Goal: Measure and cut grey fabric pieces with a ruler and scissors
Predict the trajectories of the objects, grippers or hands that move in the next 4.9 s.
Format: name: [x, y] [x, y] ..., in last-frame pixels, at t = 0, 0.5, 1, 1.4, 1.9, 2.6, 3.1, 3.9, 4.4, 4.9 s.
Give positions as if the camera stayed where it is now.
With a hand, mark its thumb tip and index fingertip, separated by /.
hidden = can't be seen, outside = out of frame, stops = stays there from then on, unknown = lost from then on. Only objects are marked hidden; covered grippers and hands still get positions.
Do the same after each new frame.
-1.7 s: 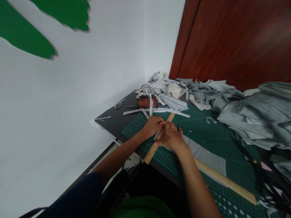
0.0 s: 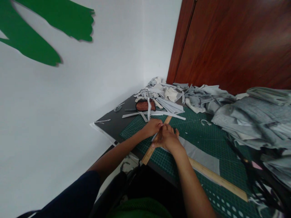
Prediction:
darker wooden ruler: [157, 140] [156, 140] [157, 140] [158, 139] [157, 139] [157, 139] [157, 138] [158, 137] [150, 125] [151, 124]
light wooden ruler: [203, 170] [203, 170] [203, 170] [203, 170] [203, 170] [203, 170] [203, 170] [197, 165] [197, 165] [191, 164]
pink tailor's chalk: [161, 127] [159, 129] [155, 137] [151, 143] [152, 126] [154, 124] [161, 128] [177, 143] [176, 144] [181, 141]
left hand: [161, 125]/[161, 130] [159, 128]/[160, 132] [156, 135]/[155, 139] [153, 141]/[152, 145] [153, 124]/[153, 129] [153, 122]/[155, 123] [155, 125]/[155, 121] [148, 168]/[154, 157] [138, 136]/[144, 135] [176, 162]/[179, 155]
right hand: [153, 146]/[160, 127] [154, 146]/[160, 127] [152, 145]/[161, 127] [152, 145]/[161, 126] [153, 146]/[161, 126] [155, 136]/[161, 125] [161, 123]/[161, 125] [172, 150]/[172, 147] [171, 150]/[171, 148] [174, 142]/[175, 145]

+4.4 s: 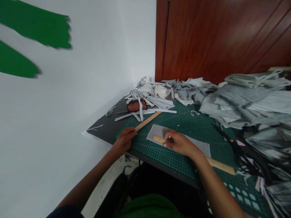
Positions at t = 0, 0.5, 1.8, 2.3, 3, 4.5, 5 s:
light wooden ruler: [190, 153] [186, 153] [185, 154] [186, 155] [185, 154] [179, 150] [182, 153]
pink tailor's chalk: [170, 138] [173, 133] hidden hidden hidden hidden hidden
left hand: [133, 136]/[139, 135] [171, 154]/[173, 147] [183, 155]/[179, 150] [184, 156]/[179, 151] [180, 151]/[177, 148] [176, 148]/[176, 147] [178, 151]/[175, 149]
right hand: [166, 144]/[165, 142] [168, 136]/[168, 139] [187, 151]/[187, 148] [188, 153]/[188, 149] [189, 153]/[187, 148] [189, 152]/[186, 143] [187, 150]/[186, 145]

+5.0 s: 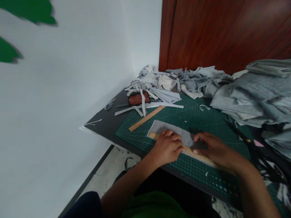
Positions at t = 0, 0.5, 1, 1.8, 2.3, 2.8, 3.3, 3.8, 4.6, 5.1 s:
light wooden ruler: [187, 151] [186, 150] [186, 150] [186, 149] [185, 144] [185, 143] [185, 140] stops
left hand: [185, 151]/[181, 148] [184, 150]/[181, 148] [184, 150]/[180, 148] [183, 150]/[181, 146] [183, 151]/[186, 137] [182, 151]/[186, 133] stops
right hand: [194, 149]/[193, 144] [193, 149]/[192, 143] [194, 149]/[192, 143] [189, 148]/[190, 148] [187, 144]/[186, 148] [188, 141]/[187, 145] [189, 139]/[188, 142] [188, 137]/[187, 141] [187, 141]/[187, 142] [187, 141]/[188, 143]

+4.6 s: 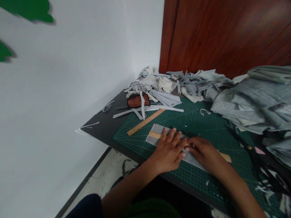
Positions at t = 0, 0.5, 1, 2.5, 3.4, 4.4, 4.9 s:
light wooden ruler: [187, 145] [187, 145] [189, 144] [187, 140] stops
right hand: [188, 147]/[187, 148] [188, 147]/[189, 149] [188, 145]/[188, 147] [221, 155]/[224, 153] [222, 158]/[224, 156] [222, 158]/[226, 156] [220, 158]/[225, 158]

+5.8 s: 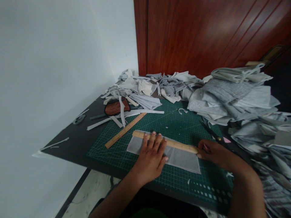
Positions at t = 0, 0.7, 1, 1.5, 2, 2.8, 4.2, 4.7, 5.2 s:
pink tailor's chalk: hidden hidden hidden hidden hidden hidden [182, 144] [151, 201] [139, 145]
right hand: [197, 154]/[201, 154] [197, 154]/[201, 153] [197, 154]/[201, 153] [200, 155]/[202, 152] [200, 156]/[203, 152] [200, 156]/[203, 153] [181, 150]/[175, 140] outside/[144, 197] [138, 147]/[132, 148]

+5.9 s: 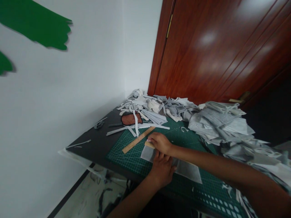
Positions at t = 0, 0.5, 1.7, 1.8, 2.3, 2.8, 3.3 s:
pink tailor's chalk: [149, 140] hidden [166, 146] [168, 147] [183, 153] [194, 157] [203, 158]

